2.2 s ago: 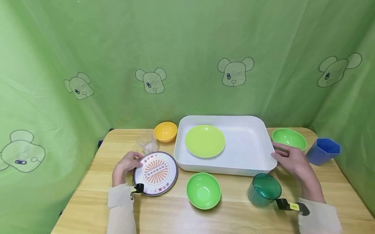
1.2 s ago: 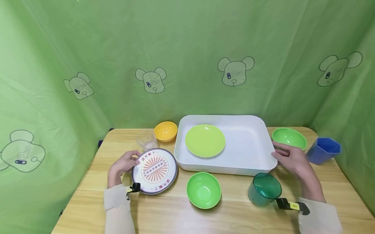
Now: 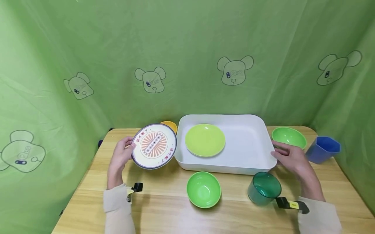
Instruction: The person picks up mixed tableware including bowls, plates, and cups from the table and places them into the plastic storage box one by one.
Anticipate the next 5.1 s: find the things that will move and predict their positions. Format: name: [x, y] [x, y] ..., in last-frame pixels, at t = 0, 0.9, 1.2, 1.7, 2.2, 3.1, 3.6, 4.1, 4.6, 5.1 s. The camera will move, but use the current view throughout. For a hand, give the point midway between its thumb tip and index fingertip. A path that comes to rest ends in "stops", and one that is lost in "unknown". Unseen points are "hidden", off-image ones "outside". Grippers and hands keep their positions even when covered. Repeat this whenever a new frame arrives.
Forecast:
white patterned plate: [154, 146] [163, 133] [166, 127] [173, 126] [181, 128] [194, 131] [198, 131] stops
left hand: [145, 140] [152, 131] [154, 125] [163, 124] [170, 125] [183, 127] [186, 128] stops
right hand: [279, 146] [278, 146] [278, 146] [280, 147] [279, 147] [279, 147] [280, 142] [248, 128] [229, 124] [228, 125]

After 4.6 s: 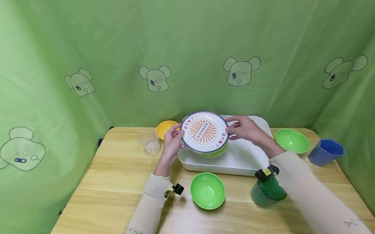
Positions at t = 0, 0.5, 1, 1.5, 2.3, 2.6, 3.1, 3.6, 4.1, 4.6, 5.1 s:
white patterned plate: [204, 132] [204, 132] [207, 133] [208, 134] [209, 139] stops
left hand: [193, 127] [193, 127] [193, 129] [189, 131] [182, 130] [181, 130] [181, 132] [177, 131] [171, 132] stops
right hand: [234, 125] [233, 126] [234, 125] [236, 127] [236, 135] [237, 136] [237, 138] [237, 140] [239, 140] [242, 141] [245, 137]

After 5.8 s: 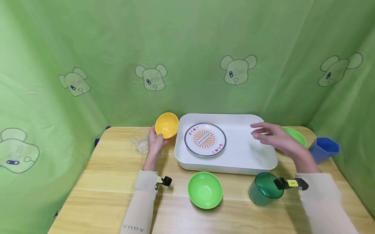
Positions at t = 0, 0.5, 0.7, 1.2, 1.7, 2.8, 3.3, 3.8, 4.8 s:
orange bowl: [167, 125] [174, 122] [178, 123] [180, 124] [179, 124] [186, 127] [196, 131] [204, 132] [215, 132]
left hand: [169, 130] [174, 125] [177, 125] [178, 126] [177, 125] [184, 127] [194, 130] [201, 129] [212, 127]
right hand: [259, 131] [279, 131] [285, 134] [282, 141] [275, 138] [278, 140] [279, 140] [278, 140] [278, 136]

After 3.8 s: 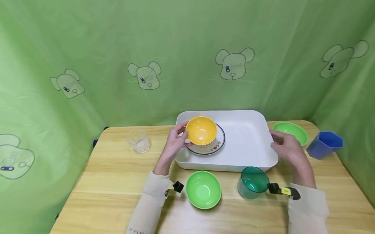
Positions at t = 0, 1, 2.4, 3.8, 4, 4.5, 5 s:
orange bowl: [201, 131] [212, 130] [226, 135] [245, 122] [245, 123] [243, 124] [242, 126]
left hand: [198, 127] [209, 125] [222, 127] [207, 159] [204, 169] [200, 175] [208, 177]
right hand: [278, 136] [278, 132] [244, 130] [266, 119] [266, 120] [264, 123] [263, 124]

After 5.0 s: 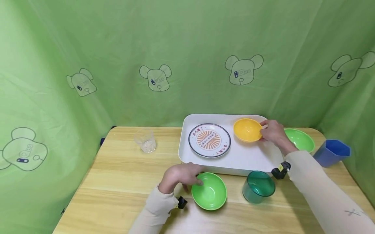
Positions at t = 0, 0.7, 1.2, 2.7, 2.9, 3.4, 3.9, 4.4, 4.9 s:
green bowl: [209, 191] [210, 195] [208, 190] [206, 149] [206, 146] [209, 140] [213, 137] [216, 132] [221, 129]
left hand: [214, 179] [214, 179] [214, 175] [204, 141] [204, 139] [207, 136] [212, 133] [214, 127] [219, 124]
right hand: [269, 129] [269, 132] [267, 131] [282, 133] stops

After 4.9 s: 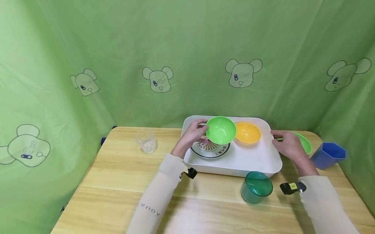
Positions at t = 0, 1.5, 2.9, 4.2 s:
green bowl: [221, 130] [236, 129] [247, 129] [246, 133]
left hand: [218, 125] [233, 125] [206, 134] [191, 136]
right hand: [279, 136] [256, 124] [269, 127] [276, 127]

